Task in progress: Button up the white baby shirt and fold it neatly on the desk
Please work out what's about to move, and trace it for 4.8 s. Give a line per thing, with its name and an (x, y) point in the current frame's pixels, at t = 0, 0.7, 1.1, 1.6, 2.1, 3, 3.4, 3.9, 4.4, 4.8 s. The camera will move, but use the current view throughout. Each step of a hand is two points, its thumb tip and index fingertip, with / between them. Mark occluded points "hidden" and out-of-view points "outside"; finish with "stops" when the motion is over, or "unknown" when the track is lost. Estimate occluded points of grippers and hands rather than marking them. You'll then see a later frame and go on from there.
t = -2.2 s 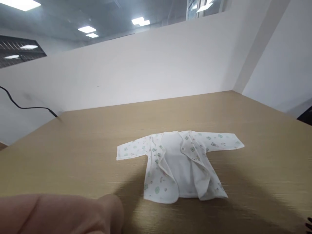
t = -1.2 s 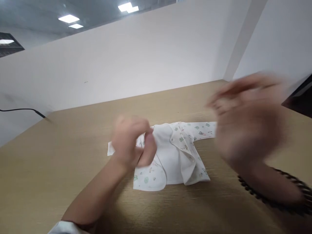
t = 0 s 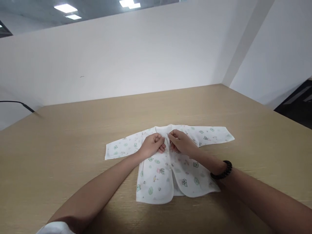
right hand: (169, 137)/(171, 141) (165, 140)/(167, 141) (167, 138)/(167, 141) (167, 137)/(167, 142) (165, 140)/(167, 139) (165, 141)/(167, 142) (168, 138)/(168, 144) (166, 140)/(166, 141) stops

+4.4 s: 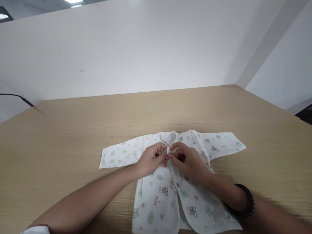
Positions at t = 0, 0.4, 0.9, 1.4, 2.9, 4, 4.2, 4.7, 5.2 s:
left hand: (172, 151)/(168, 155) (172, 150)/(169, 156) (172, 151)/(169, 156) (171, 156)/(168, 154) (172, 154)/(170, 157) (169, 160)/(170, 154) (169, 160)/(170, 152) (162, 159)/(168, 153) (170, 167)/(171, 163)
right hand: (171, 154)/(170, 153) (172, 155)/(170, 155) (172, 156)/(171, 151) (171, 155)/(170, 153) (173, 155)/(171, 152) (176, 152)/(169, 152) (177, 150)/(170, 149) (171, 171)/(177, 168) (180, 165)/(177, 165)

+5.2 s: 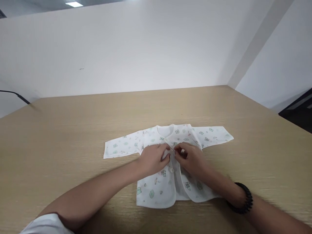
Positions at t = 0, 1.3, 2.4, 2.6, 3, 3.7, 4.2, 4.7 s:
left hand: (168, 156)/(169, 153) (166, 154)/(165, 157) (166, 155)/(163, 156) (166, 153)/(165, 153) (166, 152)/(167, 155) (164, 153)/(167, 153) (172, 168)/(170, 168) (172, 166)/(170, 167)
right hand: (177, 154)/(175, 154) (172, 155)/(173, 157) (174, 152)/(175, 156) (174, 151)/(176, 156) (174, 151)/(175, 155) (175, 169)/(181, 170) (179, 168)/(181, 168) (178, 166)/(177, 172)

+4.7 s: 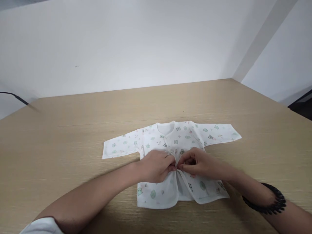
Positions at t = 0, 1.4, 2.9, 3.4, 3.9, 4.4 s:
white patterned baby shirt: (173, 160) (174, 160) (173, 158) (177, 170) (177, 106) (166, 146)
left hand: (174, 168)/(172, 168) (172, 167)/(171, 169) (143, 133)/(141, 129) (125, 155)/(130, 154) (119, 111)/(125, 103) (116, 163)/(122, 165)
right hand: (181, 169)/(179, 175) (181, 170)/(184, 173) (203, 130)/(202, 126) (217, 138)/(218, 141) (229, 116)/(228, 97) (211, 134)/(230, 147)

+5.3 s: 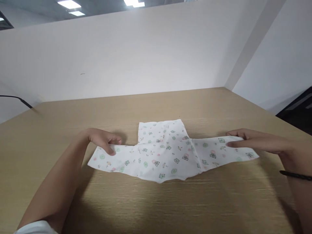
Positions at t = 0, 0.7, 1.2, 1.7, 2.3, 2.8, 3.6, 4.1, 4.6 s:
white patterned baby shirt: (164, 148) (165, 149) (165, 149) (166, 149) (166, 150) (166, 150) (167, 150) (168, 148) (170, 151)
left hand: (114, 156)/(116, 150) (107, 145)/(106, 145) (115, 145)/(128, 141) (148, 142)/(159, 136) (158, 156)/(164, 145) (166, 168)/(172, 151) (136, 179)/(143, 176) (146, 170)/(148, 161) (144, 163)/(147, 165)
right hand: (226, 138)/(233, 140) (188, 165)/(174, 147) (180, 155)/(175, 154) (176, 153)/(173, 148) (177, 161)/(173, 150) (176, 168)/(172, 160) (209, 175)/(200, 173) (201, 157)/(198, 154) (212, 163)/(202, 162)

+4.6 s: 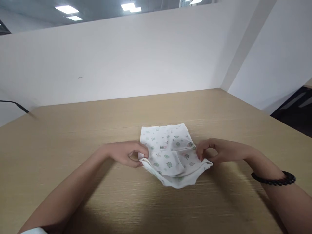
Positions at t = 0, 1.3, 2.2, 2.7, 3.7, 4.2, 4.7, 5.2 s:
white patterned baby shirt: (169, 153) (164, 137) (164, 137) (164, 140) (166, 142) stops
right hand: (210, 164)/(201, 162) (187, 138)/(184, 133) (175, 160)/(171, 141) (187, 142)/(186, 133) (192, 137)/(193, 137) (186, 140)/(184, 132) (182, 143)/(184, 130) (178, 148)/(177, 134)

